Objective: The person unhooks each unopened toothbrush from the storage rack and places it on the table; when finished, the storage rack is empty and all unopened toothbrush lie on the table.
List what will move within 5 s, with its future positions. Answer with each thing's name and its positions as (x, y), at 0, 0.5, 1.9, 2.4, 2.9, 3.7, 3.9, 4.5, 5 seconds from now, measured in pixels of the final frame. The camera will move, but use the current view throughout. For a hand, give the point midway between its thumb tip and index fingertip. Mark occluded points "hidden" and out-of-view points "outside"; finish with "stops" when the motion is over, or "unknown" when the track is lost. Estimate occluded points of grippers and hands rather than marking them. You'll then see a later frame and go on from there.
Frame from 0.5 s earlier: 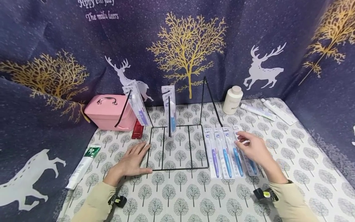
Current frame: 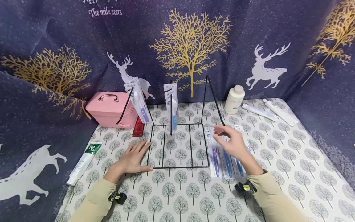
packaged blue toothbrush: (172, 110) (172, 110) (173, 109) (173, 112) (174, 114) (174, 123) (174, 125) (175, 134) (175, 141)
right hand: (213, 132) (188, 126) (174, 115) (174, 118) (177, 118) (178, 129) (178, 132) (179, 140) (180, 147)

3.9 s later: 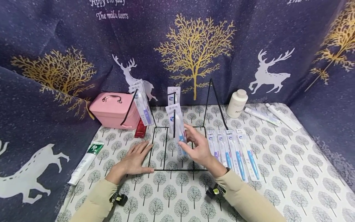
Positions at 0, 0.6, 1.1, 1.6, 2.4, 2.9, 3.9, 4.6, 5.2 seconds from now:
packaged blue toothbrush: (177, 128) (177, 136) (178, 144) (179, 154) (254, 136) (261, 129) (263, 152) (263, 156) (261, 156)
right hand: (181, 135) (182, 142) (183, 150) (183, 162) (250, 144) (264, 131) (262, 145) (261, 150) (261, 153)

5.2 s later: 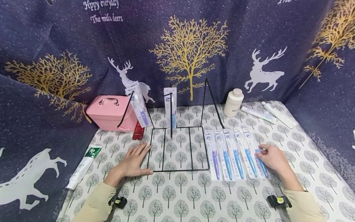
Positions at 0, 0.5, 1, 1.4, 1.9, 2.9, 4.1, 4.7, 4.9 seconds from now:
packaged blue toothbrush: (171, 108) (171, 108) (171, 108) (171, 108) (171, 108) (171, 109) (172, 118) (173, 130) (173, 135)
right hand: (258, 151) (259, 150) (249, 140) (236, 135) (206, 129) (177, 114) (175, 120) (176, 134) (177, 138)

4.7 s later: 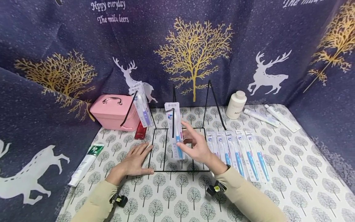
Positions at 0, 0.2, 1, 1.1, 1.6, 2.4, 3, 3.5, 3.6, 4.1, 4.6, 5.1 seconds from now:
packaged blue toothbrush: (175, 131) (175, 135) (176, 148) (176, 149) (176, 153) (178, 164) (243, 136) (264, 132) (266, 133) (271, 145) (274, 157) (273, 160)
right hand: (179, 134) (179, 138) (181, 152) (181, 153) (182, 157) (187, 170) (250, 151) (272, 136) (274, 136) (274, 141) (275, 148) (272, 152)

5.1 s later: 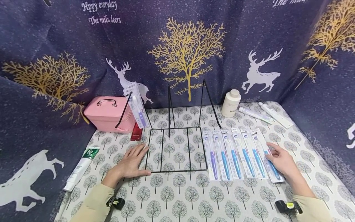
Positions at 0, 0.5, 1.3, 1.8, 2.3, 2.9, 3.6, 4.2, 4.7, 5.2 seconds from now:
right hand: (267, 149) (267, 151) (267, 155) (250, 143) (216, 136) (183, 130) (155, 119) (142, 114) (137, 117) (139, 117)

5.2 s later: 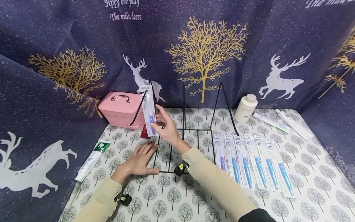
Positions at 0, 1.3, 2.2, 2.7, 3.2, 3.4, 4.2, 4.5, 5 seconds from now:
packaged purple toothbrush: (149, 112) (144, 126) (140, 146) (139, 154) (164, 155) (185, 147) (265, 132) (281, 134) (297, 146)
left hand: (157, 159) (156, 159) (161, 161) (154, 167) (158, 161) (158, 159) unknown
right hand: (153, 116) (148, 132) (145, 151) (147, 162) (176, 166) (195, 162) (271, 142) (289, 141) (304, 146)

